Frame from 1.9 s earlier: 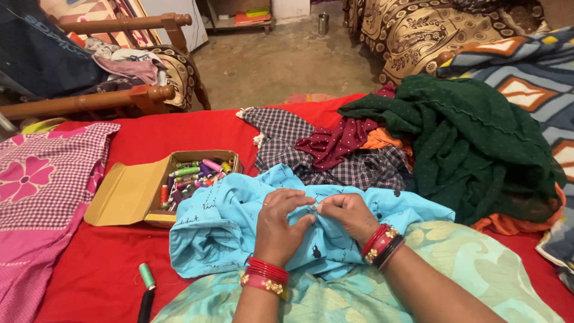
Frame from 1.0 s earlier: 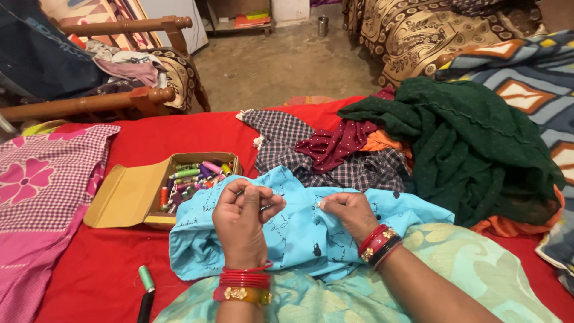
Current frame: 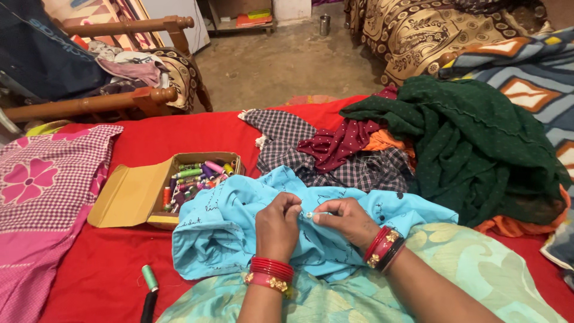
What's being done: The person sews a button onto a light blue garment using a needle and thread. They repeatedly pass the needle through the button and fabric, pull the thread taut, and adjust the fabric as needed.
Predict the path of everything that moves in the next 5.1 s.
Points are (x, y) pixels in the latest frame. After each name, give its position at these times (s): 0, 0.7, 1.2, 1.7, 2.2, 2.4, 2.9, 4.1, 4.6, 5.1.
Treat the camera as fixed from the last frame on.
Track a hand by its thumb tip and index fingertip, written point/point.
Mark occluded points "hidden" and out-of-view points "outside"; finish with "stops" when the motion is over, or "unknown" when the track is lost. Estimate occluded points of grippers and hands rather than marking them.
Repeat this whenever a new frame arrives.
small white button: (309, 215) (315, 215) (298, 244) (307, 210) (309, 213) (309, 214) (305, 229) (314, 227) (315, 222) (317, 219)
sewing needle with thread: (301, 211) (258, 200) (261, 181) (280, 198) (276, 197) (276, 197) (269, 194) (313, 220) (312, 218) (314, 215)
left hand: (297, 206)/(296, 203) (263, 197)/(262, 196) (265, 178)/(262, 174) (283, 196)/(283, 193) (280, 195)/(280, 192) (280, 195)/(280, 192) (273, 190)/(272, 187) (307, 222)/(310, 216) (312, 219)/(315, 216) (310, 215)/(314, 211)
right hand: (315, 219)/(312, 221) (319, 217)/(316, 218) (307, 247)/(306, 243) (314, 212)/(310, 213) (320, 213)/(311, 213) (316, 215)/(312, 217) (310, 231)/(308, 230) (318, 228)/(316, 229) (321, 224)/(317, 224) (322, 221)/(319, 220)

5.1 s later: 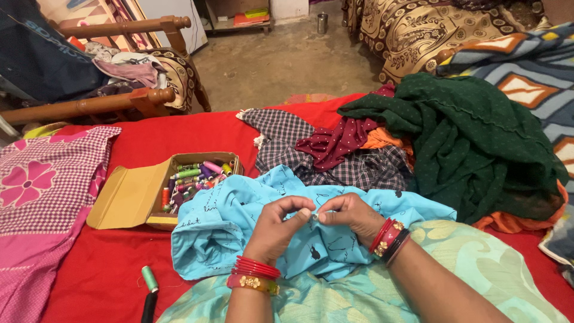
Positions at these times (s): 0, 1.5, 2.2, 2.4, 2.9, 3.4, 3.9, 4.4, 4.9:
small white button: (316, 216) (313, 210) (314, 210) (318, 204) (315, 209) (303, 221) (309, 210) (315, 199) (317, 201)
sewing needle with thread: (312, 213) (279, 196) (311, 210) (313, 209) (306, 208) (282, 184) (298, 199) (313, 212) (299, 204)
left hand: (308, 213)/(313, 209) (280, 191)/(288, 185) (311, 213)/(308, 207) (309, 213)/(307, 208) (300, 209)/(297, 206) (285, 188)/(286, 178) (328, 216)/(328, 210) (312, 217)/(312, 209) (294, 207)/(294, 201)
right hand: (321, 219)/(318, 217) (317, 212)/(314, 213) (320, 211)/(316, 211) (323, 204)/(320, 207) (321, 208)/(317, 211) (308, 223)/(306, 222) (319, 208)/(309, 208) (329, 194)/(321, 198) (322, 200)/(316, 205)

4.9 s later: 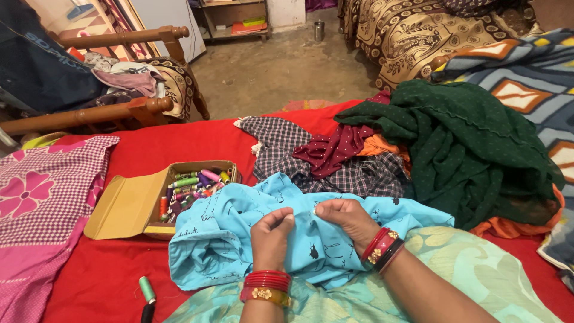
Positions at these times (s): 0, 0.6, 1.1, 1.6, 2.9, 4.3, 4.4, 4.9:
small white button: (315, 210) (313, 219) (313, 221) (315, 215) (318, 207) (313, 220) (314, 219) (309, 220)
sewing needle with thread: (297, 214) (302, 217) (300, 211) (300, 213) (285, 208) (297, 210) (305, 213) (297, 211)
left hand: (292, 217)/(292, 210) (297, 219)/(298, 213) (299, 213)/(296, 205) (294, 212)/(294, 206) (277, 210)/(277, 206) (293, 210)/(294, 204) (302, 216)/(303, 212) (295, 212)/(297, 210)
right hand: (320, 210)/(314, 214) (318, 218)/(313, 221) (317, 220)/(313, 221) (320, 213)/(315, 216) (323, 206)/(317, 209) (317, 217)/(312, 221) (318, 217)/(312, 220) (321, 224)/(314, 222)

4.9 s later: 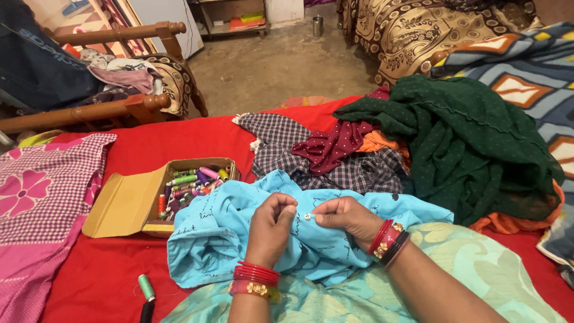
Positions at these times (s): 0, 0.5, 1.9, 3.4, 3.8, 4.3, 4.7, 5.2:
sewing needle with thread: (295, 207) (306, 212) (307, 218) (308, 216) (308, 219) (307, 224) (248, 186) (280, 210)
left hand: (294, 208)/(296, 206) (301, 214)/(303, 213) (301, 222)/(303, 218) (308, 217)/(308, 209) (305, 222)/(313, 218) (302, 222)/(306, 229) (244, 187)/(253, 186) (278, 211)/(289, 204)
right hand: (319, 220)/(313, 218) (323, 213)/(320, 215) (321, 213)/(320, 218) (316, 222)/(316, 215) (315, 227)/(316, 218) (315, 238)/(313, 230) (312, 244)/(313, 240) (313, 231)/(313, 225)

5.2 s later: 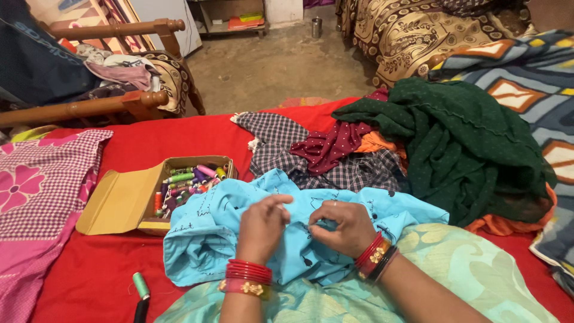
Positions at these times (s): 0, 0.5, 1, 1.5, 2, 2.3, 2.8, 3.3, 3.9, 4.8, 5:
sewing needle with thread: (281, 207) (296, 213) (291, 213) (291, 213) (244, 203) (259, 212) (288, 226) (290, 234) (289, 239) (284, 226) (287, 224)
left hand: (278, 208)/(289, 201) (291, 212)/(294, 204) (285, 214)/(288, 206) (284, 213)/(287, 205) (244, 207)/(240, 201) (260, 211)/(268, 197) (280, 238)/(287, 221) (290, 239)/(285, 231) (287, 246)/(279, 236) (282, 223)/(285, 226) (285, 220)/(285, 221)
right hand: (313, 228)/(314, 223) (309, 225)/(312, 220) (303, 230)/(306, 221) (306, 220)/(304, 218) (301, 229)/(302, 227) (299, 232)/(300, 230) (300, 230)/(300, 228) (300, 233)/(302, 231) (297, 239)/(297, 236) stops

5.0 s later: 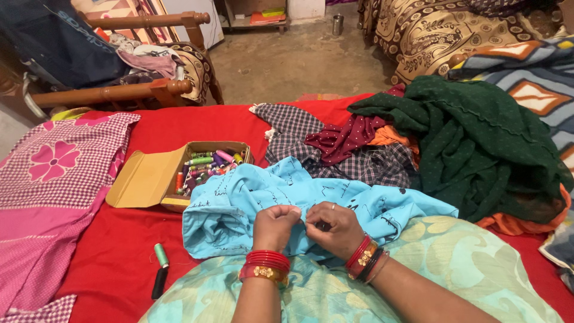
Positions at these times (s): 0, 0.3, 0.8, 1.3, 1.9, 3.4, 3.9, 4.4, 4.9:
right hand: (308, 227)/(310, 222) (309, 222)/(312, 218) (313, 211)/(314, 210) (308, 214)/(307, 218) (309, 219)/(306, 213) (310, 215)/(316, 203) (315, 209)/(322, 207) (322, 205)/(313, 201) (313, 213)/(308, 206)

